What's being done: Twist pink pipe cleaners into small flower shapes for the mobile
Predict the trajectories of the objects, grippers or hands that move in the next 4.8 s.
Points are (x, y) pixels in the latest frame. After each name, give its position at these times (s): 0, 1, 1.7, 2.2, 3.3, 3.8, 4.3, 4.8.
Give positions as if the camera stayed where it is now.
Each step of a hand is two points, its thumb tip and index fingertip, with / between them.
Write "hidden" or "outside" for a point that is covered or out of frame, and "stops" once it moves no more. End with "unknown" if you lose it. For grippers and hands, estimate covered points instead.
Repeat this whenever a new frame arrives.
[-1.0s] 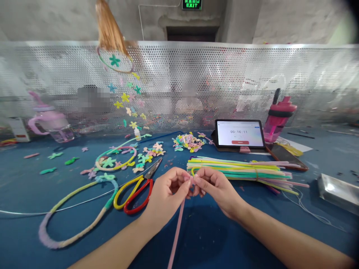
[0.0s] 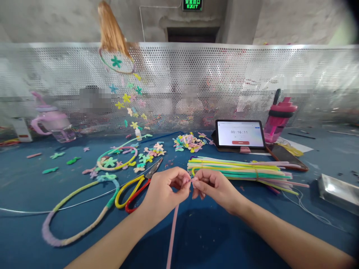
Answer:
pink pipe cleaner: (174, 222) (178, 221) (182, 217) (184, 216) (174, 223) (178, 215) (156, 231) (195, 181)
left hand: (188, 184)/(189, 184) (191, 182)/(191, 187) (192, 179)/(193, 187) (194, 180)/(193, 194) (194, 192)/(191, 206) (199, 185)/(196, 194) (198, 185)/(197, 191) (192, 185)/(193, 193)
right hand: (193, 182)/(195, 186) (192, 184)/(195, 188) (195, 180)/(199, 185) (197, 179)/(199, 185) (199, 171)/(202, 180) (196, 175)/(201, 182) stops

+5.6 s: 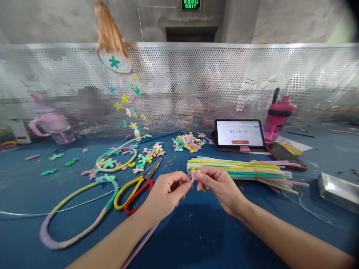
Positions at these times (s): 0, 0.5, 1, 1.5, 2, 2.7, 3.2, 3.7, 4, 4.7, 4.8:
pink pipe cleaner: (153, 230) (151, 234) (142, 175) (144, 180) (146, 183) (144, 200) (149, 202) (150, 204) (193, 183) (195, 180) (194, 180)
left hand: (194, 183)/(192, 191) (195, 185)/(194, 194) (185, 184)/(188, 186) (183, 183)/(189, 186) (183, 184)/(191, 187) (187, 186)/(188, 191) (189, 190)/(193, 187) (192, 193)/(199, 180) (194, 190)/(197, 180) (197, 189)/(200, 173) (197, 191)/(200, 172)
right hand: (196, 174)/(193, 180) (195, 177)/(195, 183) (191, 183)/(194, 189) (189, 189)/(194, 193) (190, 189)/(195, 193) (190, 188)/(195, 192) (193, 185)/(195, 191) (195, 178)/(195, 186) (195, 178)/(196, 185) (194, 182)/(194, 190) (194, 182)/(195, 191)

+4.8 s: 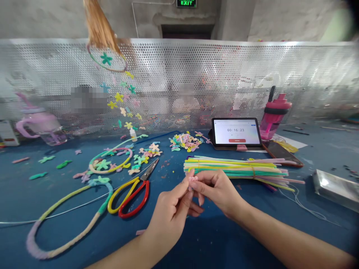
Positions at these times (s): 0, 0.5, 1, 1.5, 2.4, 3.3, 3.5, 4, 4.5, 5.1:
pink pipe cleaner: (191, 182) (194, 175) (192, 183) (139, 189) (140, 190) (140, 192) (140, 190) (139, 186) (188, 186) (190, 181)
left hand: (194, 193)/(196, 173) (190, 196)/(195, 174) (181, 186)/(190, 185) (183, 188)/(187, 190) (184, 188)/(186, 193) (180, 190)/(187, 195) (180, 189)/(187, 196) (182, 185)/(188, 187) (184, 186)/(190, 188) (186, 185)/(192, 174)
right hand: (190, 183)/(191, 192) (193, 179)/(192, 188) (191, 179)/(191, 187) (188, 184)/(188, 192) (188, 185)/(192, 192) (188, 184)/(192, 197) (187, 187)/(192, 199) (187, 190)/(191, 203) (187, 189)/(189, 200) (189, 184)/(192, 199)

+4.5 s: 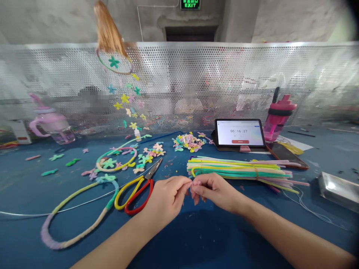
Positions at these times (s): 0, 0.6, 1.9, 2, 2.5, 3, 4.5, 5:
pink pipe cleaner: (192, 185) (193, 180) (191, 174) (191, 175) (183, 205) (179, 219) (195, 183) (196, 180)
left hand: (188, 185)/(194, 187) (190, 184)/(196, 173) (187, 181)/(192, 185) (188, 182)/(192, 188) (190, 180)/(191, 191) (192, 183)/(193, 195) (197, 189)/(195, 196) (193, 188)/(194, 191)
right hand: (191, 188)/(193, 199) (193, 183)/(196, 198) (196, 176)/(196, 186) (196, 176)/(196, 186) (195, 177)/(196, 189) (195, 178)/(184, 180) (196, 173)/(191, 182) (199, 172)/(197, 182)

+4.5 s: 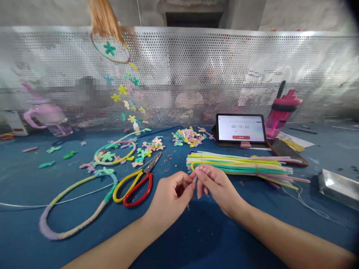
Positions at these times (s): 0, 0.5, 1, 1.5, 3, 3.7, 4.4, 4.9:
pink pipe cleaner: (195, 179) (195, 175) (194, 175) (195, 176) (195, 177) (194, 178) (193, 177) (191, 203)
left hand: (196, 184)/(194, 191) (192, 183)/(193, 186) (191, 183)/(194, 182) (193, 184)/(195, 183) (184, 176)/(189, 177) (188, 183)/(190, 189) (190, 186)/(196, 185) (192, 187)/(199, 178)
right hand: (196, 168)/(190, 177) (198, 167)/(196, 178) (198, 169)/(197, 179) (199, 167)/(198, 179) (192, 179)/(195, 185) (191, 179)/(194, 188) (193, 176)/(194, 185) (194, 173)/(193, 181)

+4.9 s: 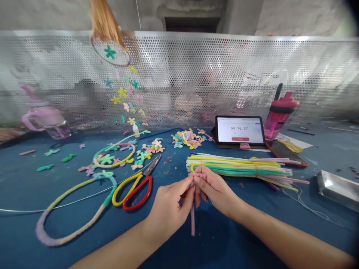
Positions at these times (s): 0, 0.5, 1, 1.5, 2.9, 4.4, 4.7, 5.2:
pink pipe cleaner: (192, 205) (196, 203) (202, 203) (201, 202) (198, 198) (202, 194) (204, 192) (203, 196)
left hand: (193, 190)/(199, 180) (195, 189)/(197, 177) (197, 193)/(200, 175) (192, 183)/(196, 179) (193, 183)/(193, 184) (192, 178)/(192, 180) (192, 178)/(191, 179) (194, 182)/(192, 184)
right hand: (195, 176)/(194, 183) (194, 174)/(194, 182) (192, 177)/(196, 186) (193, 180)/(196, 189) (199, 173)/(197, 175) (197, 174)/(198, 177) (196, 175)/(199, 176) (197, 179)/(198, 180)

